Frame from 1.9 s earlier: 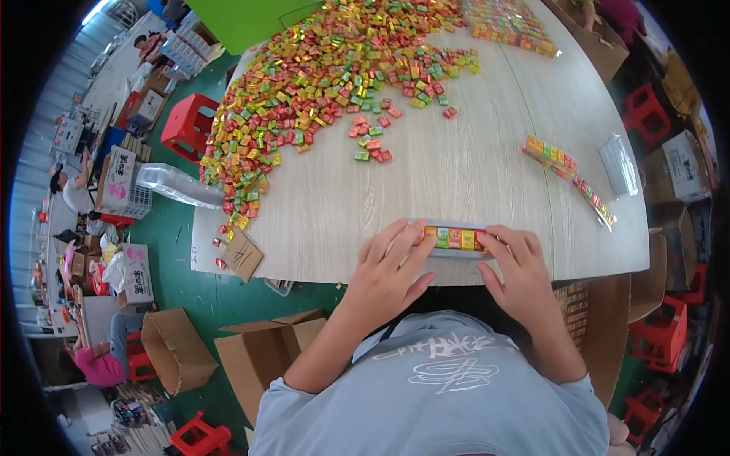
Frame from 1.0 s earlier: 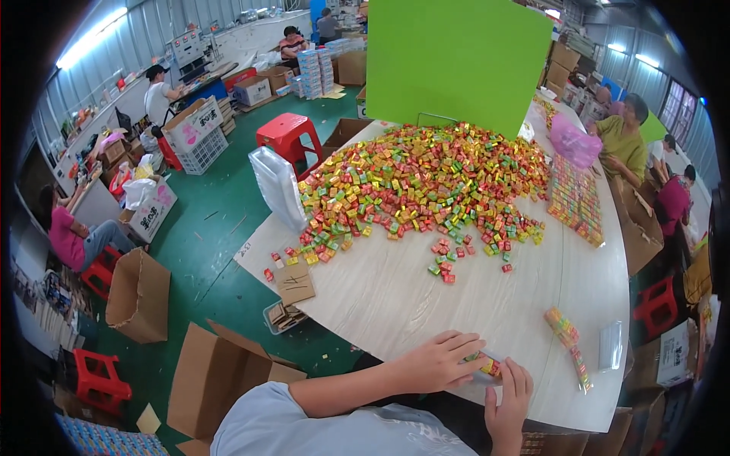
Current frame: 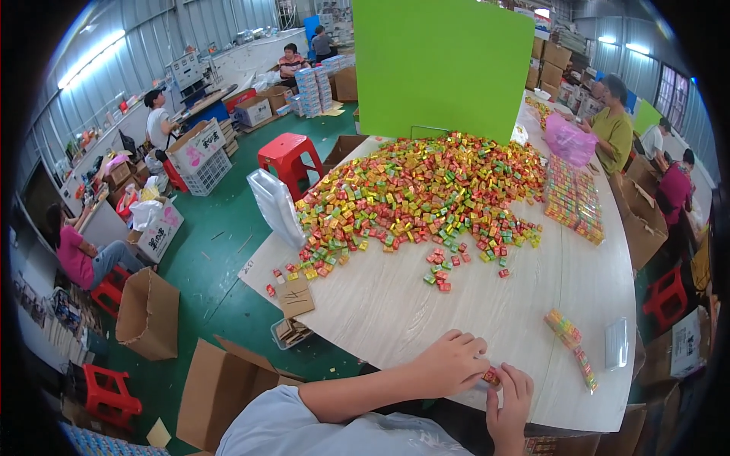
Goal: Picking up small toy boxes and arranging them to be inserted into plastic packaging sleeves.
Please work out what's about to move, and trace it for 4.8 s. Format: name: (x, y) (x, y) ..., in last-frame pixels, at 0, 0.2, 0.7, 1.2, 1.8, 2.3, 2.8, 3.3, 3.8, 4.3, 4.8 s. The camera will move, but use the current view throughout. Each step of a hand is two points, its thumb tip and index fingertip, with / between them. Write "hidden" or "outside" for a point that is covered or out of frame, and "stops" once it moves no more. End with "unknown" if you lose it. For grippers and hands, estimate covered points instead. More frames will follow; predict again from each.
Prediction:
clear sleeve filled with toy boxes: (488, 375) (487, 369) (486, 373) (484, 374) (477, 370) (474, 370) (472, 366) (479, 374) (583, 378) (586, 365) (587, 362)
left hand: (476, 378)/(478, 370) (483, 385)/(493, 370) (471, 395)/(486, 375) (470, 395)/(484, 375) (463, 382)/(473, 353) (464, 383)/(473, 354) (466, 381)/(476, 349) (464, 384)/(474, 346) (441, 373)/(448, 335) (433, 368)/(439, 333) (530, 337)/(551, 318)
right hand: (492, 392)/(499, 372) (492, 391)/(499, 372) (488, 392)/(496, 374) (489, 393)/(494, 374) (479, 392)/(490, 370) (472, 387)/(482, 365) (477, 380)/(483, 368) (483, 386)/(491, 374) (581, 398)/(586, 393) (582, 379)/(588, 372) (578, 378)/(586, 369)

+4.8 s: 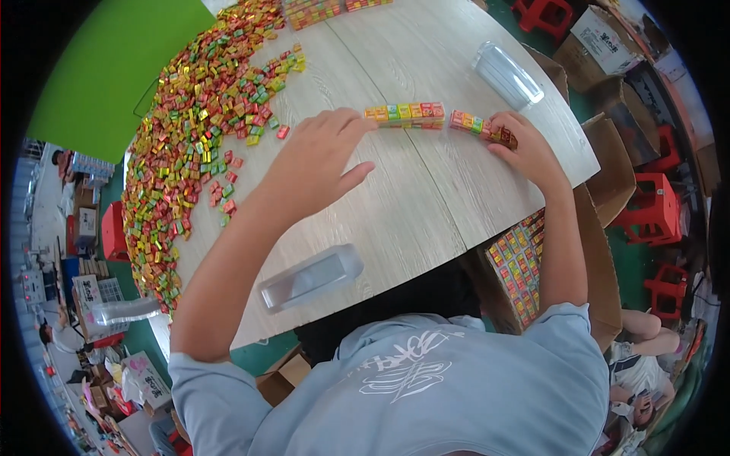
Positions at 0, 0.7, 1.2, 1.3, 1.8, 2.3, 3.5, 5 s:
clear sleeve filled with toy boxes: (482, 128) (481, 130) (480, 127) (479, 127) (483, 130) (481, 129) (412, 138) (412, 138)
dark red toy box: hidden hidden hidden hidden hidden hidden (257, 180) (270, 192)
left hand: (364, 170)/(368, 128) (391, 132)/(401, 93) (385, 139)/(395, 99) (386, 139)/(397, 99) (386, 136)/(399, 94) (359, 124)/(353, 74) (250, 233)/(240, 222) (246, 239)/(239, 224)
right hand: (493, 147)/(494, 131) (494, 146)/(499, 136) (495, 147)/(497, 132) (494, 147)/(496, 132) (494, 149)/(495, 133) (497, 148)/(498, 131) (257, 187)/(252, 179) (271, 198)/(251, 195)

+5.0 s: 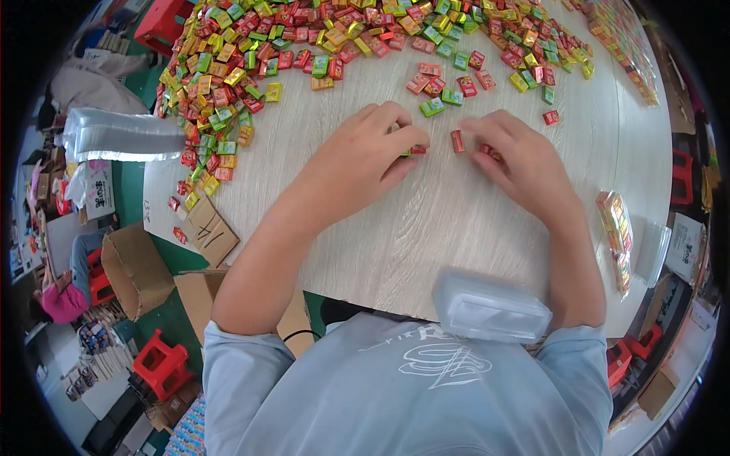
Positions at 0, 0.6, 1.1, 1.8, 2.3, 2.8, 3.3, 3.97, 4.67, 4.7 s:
green toy box: (406, 153) (405, 151) (405, 150) (422, 150) (418, 157) (374, 141) (375, 142) (406, 164) (420, 172) (422, 172)
red toy box: (419, 149) (420, 152) (419, 146) (435, 146) (429, 153) (388, 138) (390, 139) (419, 160) (433, 168) (434, 169)
yellow toy box: hidden hidden hidden hidden hidden hidden (486, 130) (472, 173) (447, 168) (447, 168)
pink toy box: (457, 141) (455, 143) (454, 145) (451, 146) (443, 152) (489, 133) (501, 136) (486, 175) (461, 171) (462, 172)
dark red toy box: (490, 152) (487, 151) (483, 150) (468, 148) (457, 152) (501, 137) (513, 141) (499, 176) (471, 176) (472, 177)
left hand: (407, 164)/(421, 144) (413, 163)/(422, 146) (413, 160)/(426, 130) (426, 163)/(434, 131) (420, 167)/(429, 138) (384, 154)/(386, 129) (387, 153)/(388, 129) (414, 174)/(422, 148) (430, 185)/(436, 157) (429, 184)/(436, 156)
right hand: (479, 154)/(465, 129) (466, 148)/(457, 126) (483, 165)/(469, 127) (454, 159)/(445, 125) (446, 163)/(437, 130) (492, 145)/(488, 118) (506, 145)/(495, 119) (488, 190)/(481, 150) (454, 184)/(453, 154) (454, 185)/(453, 155)

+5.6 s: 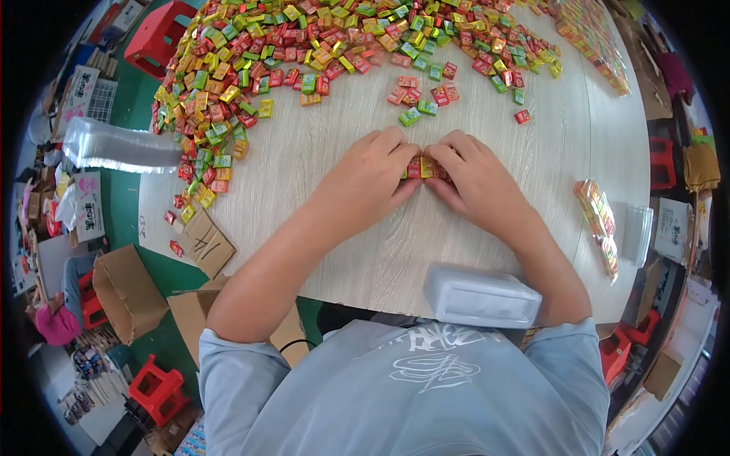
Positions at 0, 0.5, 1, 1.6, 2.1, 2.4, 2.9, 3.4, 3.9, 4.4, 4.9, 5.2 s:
dark red toy box: (455, 170) (456, 166) (455, 168) (488, 147) (486, 135) (485, 134) (483, 137) (482, 133) (477, 131) (466, 150) (451, 165) (451, 165)
orange toy box: hidden hidden hidden hidden hidden hidden hidden hidden hidden (339, 165) (376, 159) (379, 161)
green toy box: hidden hidden hidden (429, 106) (429, 106) (429, 106) (429, 106) (429, 106) (429, 106) (429, 106) (424, 105) (460, 157)
left hand: (409, 183)/(415, 151) (405, 180)/(408, 134) (410, 185)/(414, 153) (386, 169)/(393, 143) (377, 147)/(379, 132) (379, 149)/(377, 135) (336, 109)/(314, 66) (344, 119)/(301, 67) (333, 126)/(280, 75) (361, 193)/(324, 126) (382, 174)/(378, 126) (386, 173)/(383, 133)
right hand: (436, 181)/(430, 153) (454, 168)/(450, 137) (458, 183)/(451, 150) (481, 159)/(487, 139) (477, 146)/(484, 136) (475, 145)/(481, 135) (474, 144)/(482, 136) (474, 142)/(482, 134) (470, 140)/(477, 132) (456, 151)/(459, 140) (442, 112)/(431, 99) (467, 156)/(467, 148)

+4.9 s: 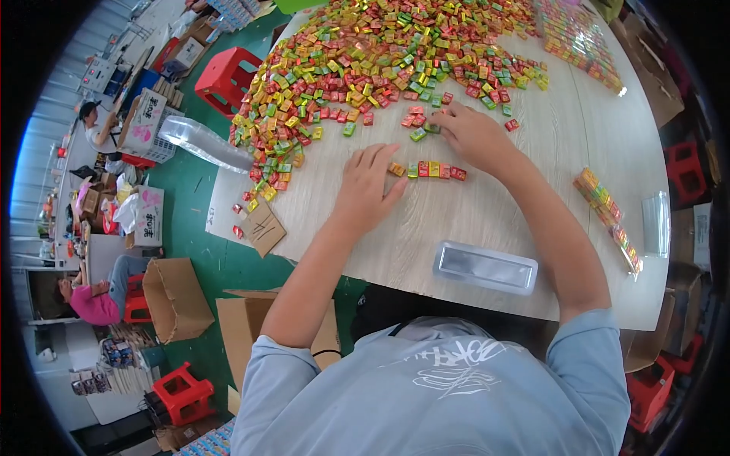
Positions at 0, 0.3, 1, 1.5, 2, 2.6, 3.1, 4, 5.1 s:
stack of clear plastic trays: (486, 268) (486, 268) (486, 268) (486, 268) (486, 268) (486, 268) (489, 270) (471, 269) (489, 273)
green toy box: (412, 170) (412, 170) (412, 170) (422, 171) (421, 173) (451, 181) (470, 266) (468, 265) hidden
red toy box: (423, 169) (423, 169) (423, 169) (432, 170) (431, 171) (465, 181) (482, 266) (480, 266) hidden
yellow toy box: (435, 170) (435, 170) (435, 170) (442, 169) (441, 170) (477, 182) (493, 269) (491, 269) hidden
pink toy box: (445, 171) (445, 171) (445, 171) (452, 171) (451, 171) (489, 186) (505, 270) (501, 270) hidden
dark red toy box: (459, 173) (459, 173) (462, 170) (461, 172) (460, 174) (497, 188) (514, 272) hidden hidden
orange toy box: (397, 169) (401, 172) (406, 167) (411, 172) (408, 177) (432, 185) (437, 212) (445, 262) hidden
green toy box: (431, 127) (461, 163) (476, 174) (471, 174) hidden hidden (526, 278) hidden hidden
left hand: (403, 181)/(396, 143) (407, 181)/(403, 150) (410, 180)/(410, 147) (409, 178)/(419, 148) (418, 186)/(423, 151) (444, 198)/(462, 163) (459, 282)/(477, 248) (449, 282)/(451, 235) (446, 279)/(441, 211)
right hand: (448, 132)/(440, 124) (471, 165)/(471, 159) (469, 183)/(472, 170) (461, 183)/(454, 158) (453, 183)/(449, 161) (481, 197)/(476, 173) (506, 287)/(513, 259) (498, 287)/(505, 273) (639, 273)/(639, 268)

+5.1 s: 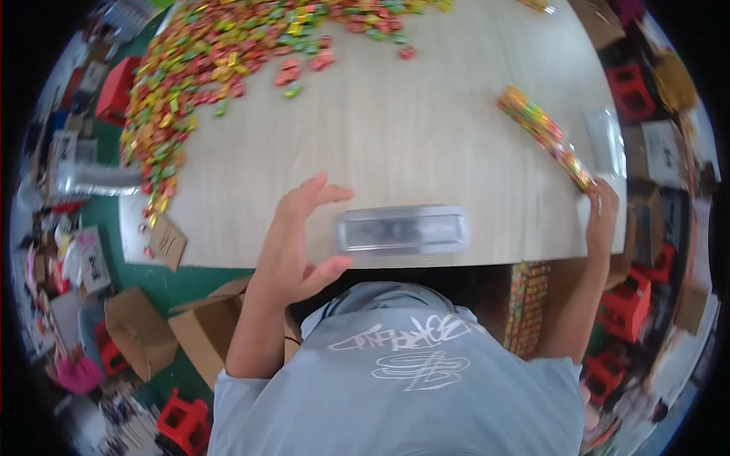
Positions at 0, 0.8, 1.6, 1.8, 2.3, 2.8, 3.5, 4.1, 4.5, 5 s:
green toy box: (292, 91) (292, 91) (292, 91) (298, 181) (299, 181) (309, 171) (332, 122) (323, 139) (305, 144) (303, 148)
pink toy box: hidden hidden (282, 180) (282, 181) (290, 190) (303, 175) (321, 127) (313, 145) (297, 150) (296, 156)
pink toy box: hidden hidden (266, 193) (266, 193) (278, 197) (273, 193) (267, 188) (263, 185) (277, 179) (279, 177)
yellow toy box: hidden hidden (184, 128) (184, 128) (184, 128) (184, 128) (243, 131) (291, 154) (284, 164) (287, 166)
dark red toy box: hidden hidden (303, 159) (298, 163) hidden hidden hidden hidden hidden (313, 139)
left hand: (352, 250)/(323, 173) (322, 152)/(309, 95) (279, 217)/(265, 176) (278, 211)/(270, 170) (288, 205)/(282, 179) (294, 194)/(280, 150) (262, 164)/(246, 138) (276, 185)/(258, 152) (285, 183)/(270, 157) (293, 177)/(276, 156)
right hand: (593, 192)/(591, 187) (546, 160)/(546, 148) (323, 165)/(308, 158) (325, 176)/(305, 171) (325, 188)/(311, 178) (316, 180)/(300, 163) (334, 132)/(319, 116) (332, 149)/(311, 133) (319, 148)/(295, 137) (326, 151)/(298, 130)

